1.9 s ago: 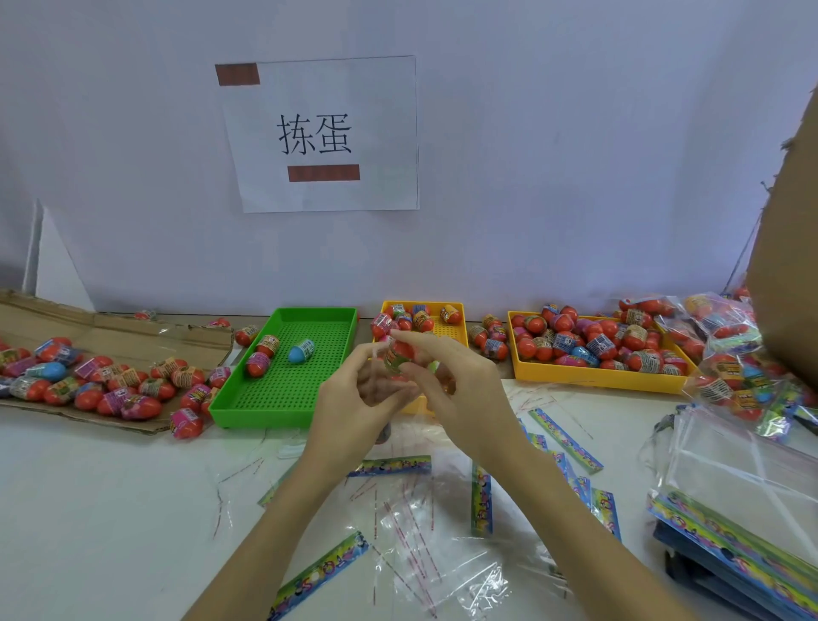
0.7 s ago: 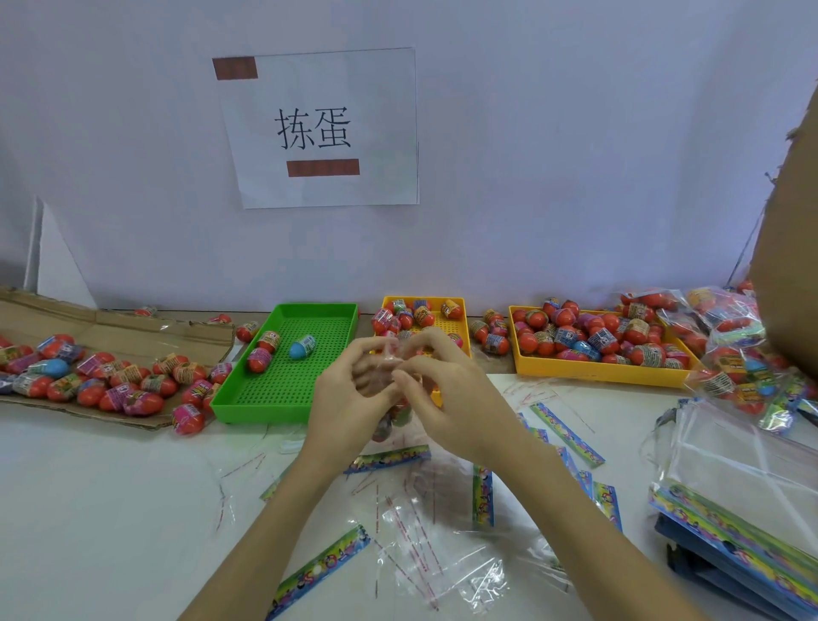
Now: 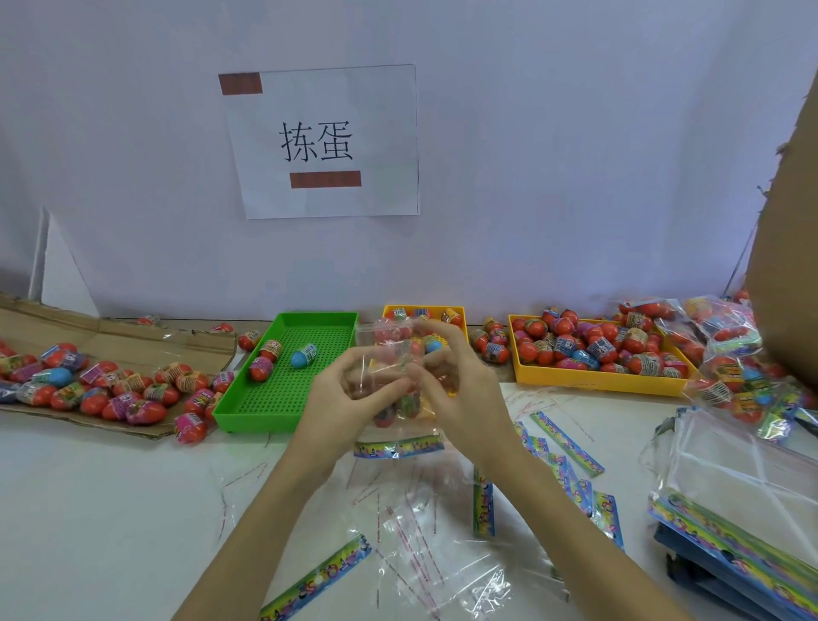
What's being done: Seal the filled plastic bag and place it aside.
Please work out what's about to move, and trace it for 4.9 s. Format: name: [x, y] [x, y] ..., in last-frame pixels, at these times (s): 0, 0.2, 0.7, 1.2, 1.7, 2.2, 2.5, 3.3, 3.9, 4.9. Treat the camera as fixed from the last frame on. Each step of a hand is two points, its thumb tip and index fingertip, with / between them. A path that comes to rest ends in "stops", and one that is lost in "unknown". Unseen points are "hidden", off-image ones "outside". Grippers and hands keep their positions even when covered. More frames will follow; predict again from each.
clear plastic bag of toy eggs: [392, 393] [374, 381] [390, 394] [401, 406] [408, 422] [401, 434] [394, 426] [395, 415] [380, 387] [378, 388]
red plastic egg with printed wrapper: [408, 403] [395, 385] [404, 409] [411, 422] [420, 441] [416, 447] [407, 440] [409, 431] hidden hidden
red plastic egg with printed wrapper: hidden [436, 379] [438, 357] [441, 331] [419, 342] [416, 354] [397, 380] [380, 407] hidden hidden
left hand: [410, 382]/[392, 350] [387, 370]/[370, 352] [405, 381]/[385, 357] [412, 382]/[397, 361] [398, 363]/[416, 360] [383, 367]/[380, 354] [381, 364]/[379, 355] [367, 344]/[392, 351] [390, 379]/[383, 349] [398, 375]/[381, 361]
right hand: [415, 362]/[418, 324] [451, 364]/[439, 355] [429, 379]/[422, 373] [437, 338]/[450, 315] [422, 352]/[422, 324] [415, 360]/[416, 342] [394, 388]/[385, 362] [396, 390]/[387, 375] [419, 358]/[412, 320] [445, 343]/[445, 322]

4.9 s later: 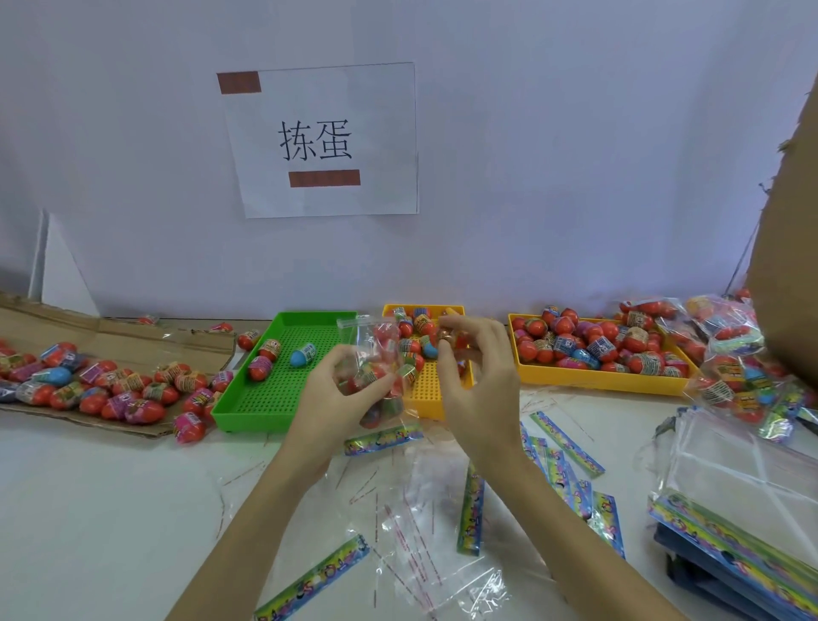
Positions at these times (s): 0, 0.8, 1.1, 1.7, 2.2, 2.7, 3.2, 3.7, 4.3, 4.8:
clear plastic bag of toy eggs: [377, 388] [391, 401] [398, 401] [400, 403] [397, 403] [395, 399] [398, 403] [395, 394] [416, 388] [412, 402]
red plastic egg with printed wrapper: [459, 342] [407, 357] [420, 348] [411, 347] [411, 366] [409, 383] [412, 391] [409, 375] hidden hidden
left hand: [396, 374]/[379, 360] [405, 381]/[402, 361] [413, 395]/[401, 358] [412, 398]/[404, 352] [412, 401]/[401, 346] [413, 404]/[412, 354] [416, 394]/[407, 349] [391, 370]/[392, 356] [400, 383]/[395, 352] [399, 365]/[398, 354]
right hand: [443, 342]/[444, 321] [411, 362]/[402, 344] [418, 352]/[412, 332] [412, 349]/[410, 332] [417, 370]/[401, 352] [402, 394]/[395, 372] [419, 370]/[409, 370] [438, 335]/[447, 315] [438, 347]/[436, 351] [426, 356]/[422, 357]

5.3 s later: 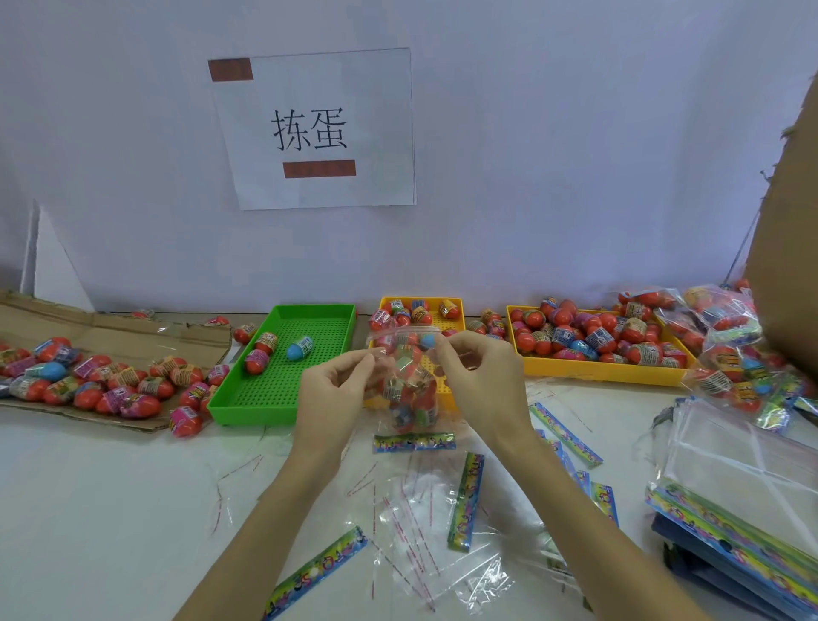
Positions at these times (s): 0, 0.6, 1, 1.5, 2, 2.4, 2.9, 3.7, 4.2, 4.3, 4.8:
clear plastic bag of toy eggs: [412, 391] [418, 415] [419, 427] [424, 432] [430, 434] [433, 439] [427, 434] [426, 440] [406, 409] stops
left hand: [370, 360]/[386, 353] [384, 359]/[403, 372] [383, 360]/[408, 375] [391, 374]/[406, 388] [390, 364]/[408, 381] [400, 370]/[416, 385] [387, 369]/[409, 390] [397, 373]/[409, 397] [360, 353]/[386, 359] [361, 354]/[385, 355] [366, 355]/[393, 359]
right hand: [438, 335]/[427, 356] [426, 349]/[422, 345] [403, 362]/[398, 352] [401, 363]/[401, 358] [406, 364]/[403, 357] [416, 362]/[415, 362] [436, 336]/[436, 334] [415, 361]/[418, 365] [525, 325]/[525, 326] [513, 332]/[513, 334] [457, 354]/[438, 354]

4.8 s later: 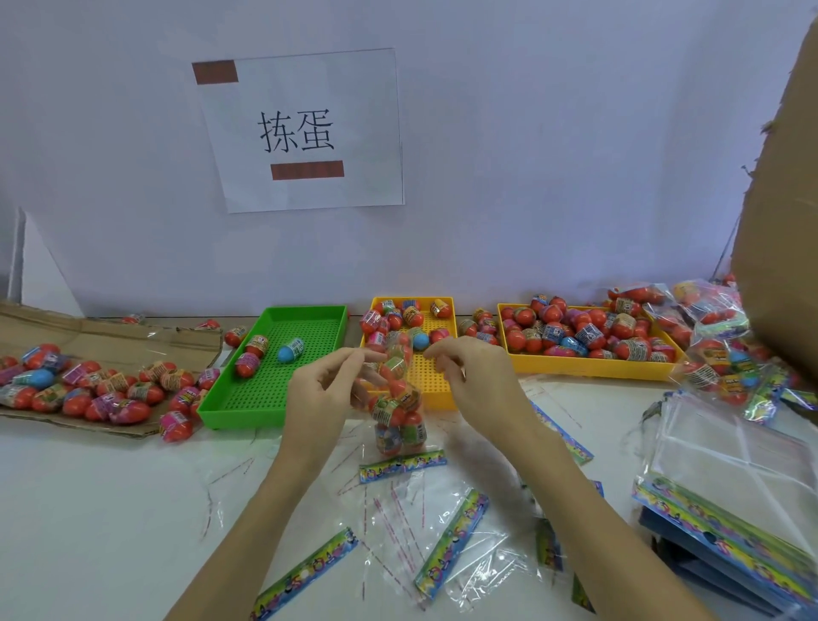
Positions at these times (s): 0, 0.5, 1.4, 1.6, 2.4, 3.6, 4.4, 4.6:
clear plastic bag of toy eggs: [397, 410] [401, 409] [412, 401] [412, 402] [410, 399] [406, 405] [401, 391] [398, 378]
left hand: [355, 355]/[382, 359] [353, 353]/[379, 354] [370, 357]/[378, 351] [387, 379]/[379, 354] [369, 368]/[372, 354] [375, 383]/[377, 370] [365, 363]/[366, 346] [357, 355]/[363, 357]
right hand: [446, 353]/[428, 353] [413, 359]/[413, 360] [434, 354]/[427, 351] [434, 354]/[427, 352] [438, 355]/[431, 347] [455, 363]/[428, 372] [424, 355]/[419, 326] [426, 339]/[415, 323]

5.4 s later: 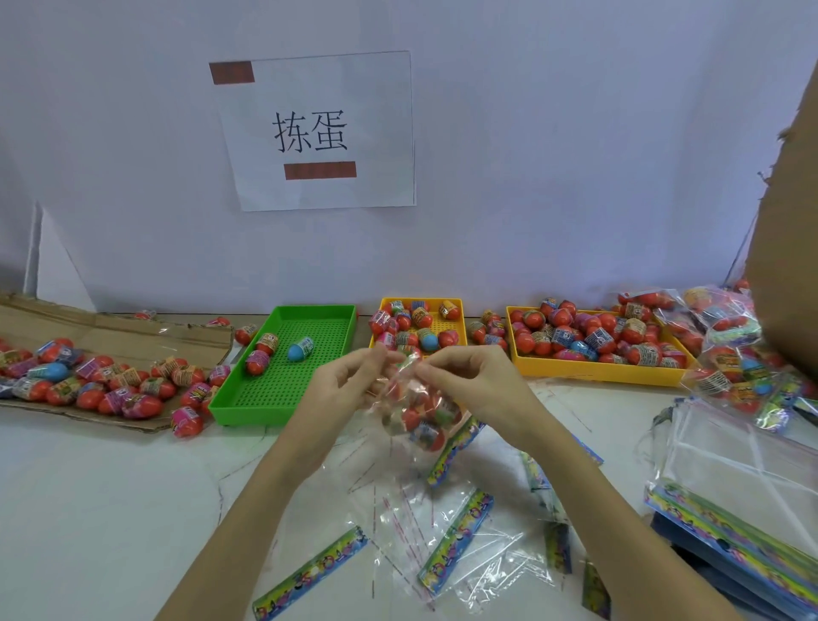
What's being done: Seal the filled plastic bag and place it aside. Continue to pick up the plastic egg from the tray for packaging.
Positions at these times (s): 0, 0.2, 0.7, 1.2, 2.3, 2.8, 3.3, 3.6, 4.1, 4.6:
clear plastic bag of toy eggs: [423, 416] [416, 414] [408, 382] [404, 343] [412, 341] [437, 349] [665, 318] stops
empty clear bag with colorful header: [496, 561] [496, 561] [496, 561] [496, 561] [496, 561] [496, 561] [497, 556] [491, 516] [482, 452] [458, 341]
left hand: [385, 345]/[407, 364] [393, 366]/[398, 369] [365, 346]/[372, 347] [361, 334]/[372, 331] [389, 354]/[385, 330] [404, 360]/[396, 342] [470, 509]/[481, 453] [466, 475]/[468, 449] [414, 372]/[410, 376] [380, 359]/[376, 325]
right hand: [419, 366]/[414, 369] [421, 354]/[407, 363] [439, 338]/[428, 340] [442, 340]/[432, 350] [436, 322]/[403, 354] [451, 331]/[448, 335] [526, 324]/[521, 318] [505, 322]/[484, 334] [431, 344]/[442, 393] [507, 341]/[496, 360]

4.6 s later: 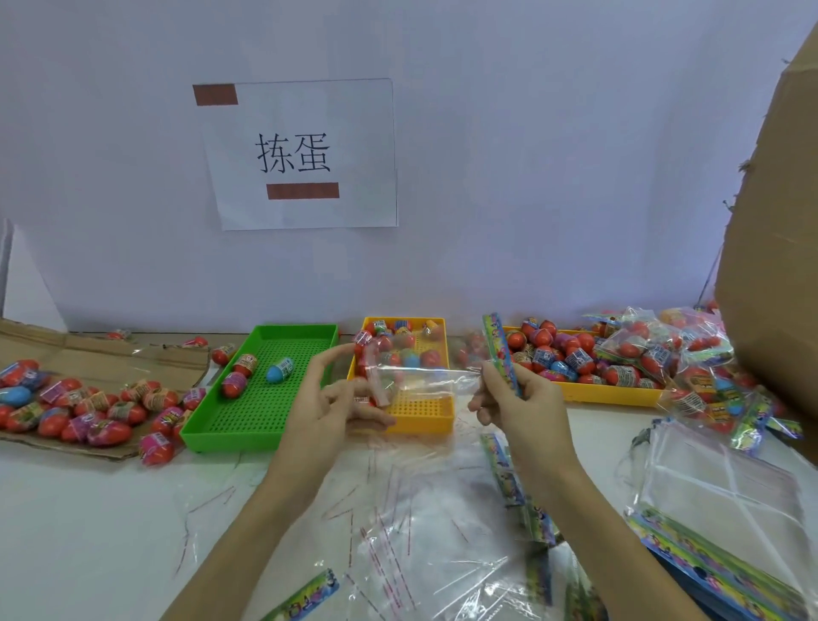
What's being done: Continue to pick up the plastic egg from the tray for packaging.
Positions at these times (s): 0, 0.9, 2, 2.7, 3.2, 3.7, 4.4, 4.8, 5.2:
empty clear bag with colorful header: [437, 365] [409, 444] [401, 443] [390, 469] [395, 469] [399, 460] [394, 457] [379, 441] [344, 415]
left hand: [359, 382]/[356, 347] [406, 404]/[384, 423] [407, 409]/[401, 401] [431, 458]/[426, 407] [432, 460]/[429, 401] [437, 475]/[425, 365] [430, 466]/[422, 366] [406, 429]/[398, 393] [374, 403]/[354, 382]
right hand: [487, 364]/[476, 383] [404, 410]/[398, 379] [416, 394]/[420, 367] [406, 430]/[408, 432] [399, 437]/[399, 431] [405, 422]/[400, 420] [409, 420]/[394, 412] [439, 382]/[423, 381] [424, 397]/[391, 373]

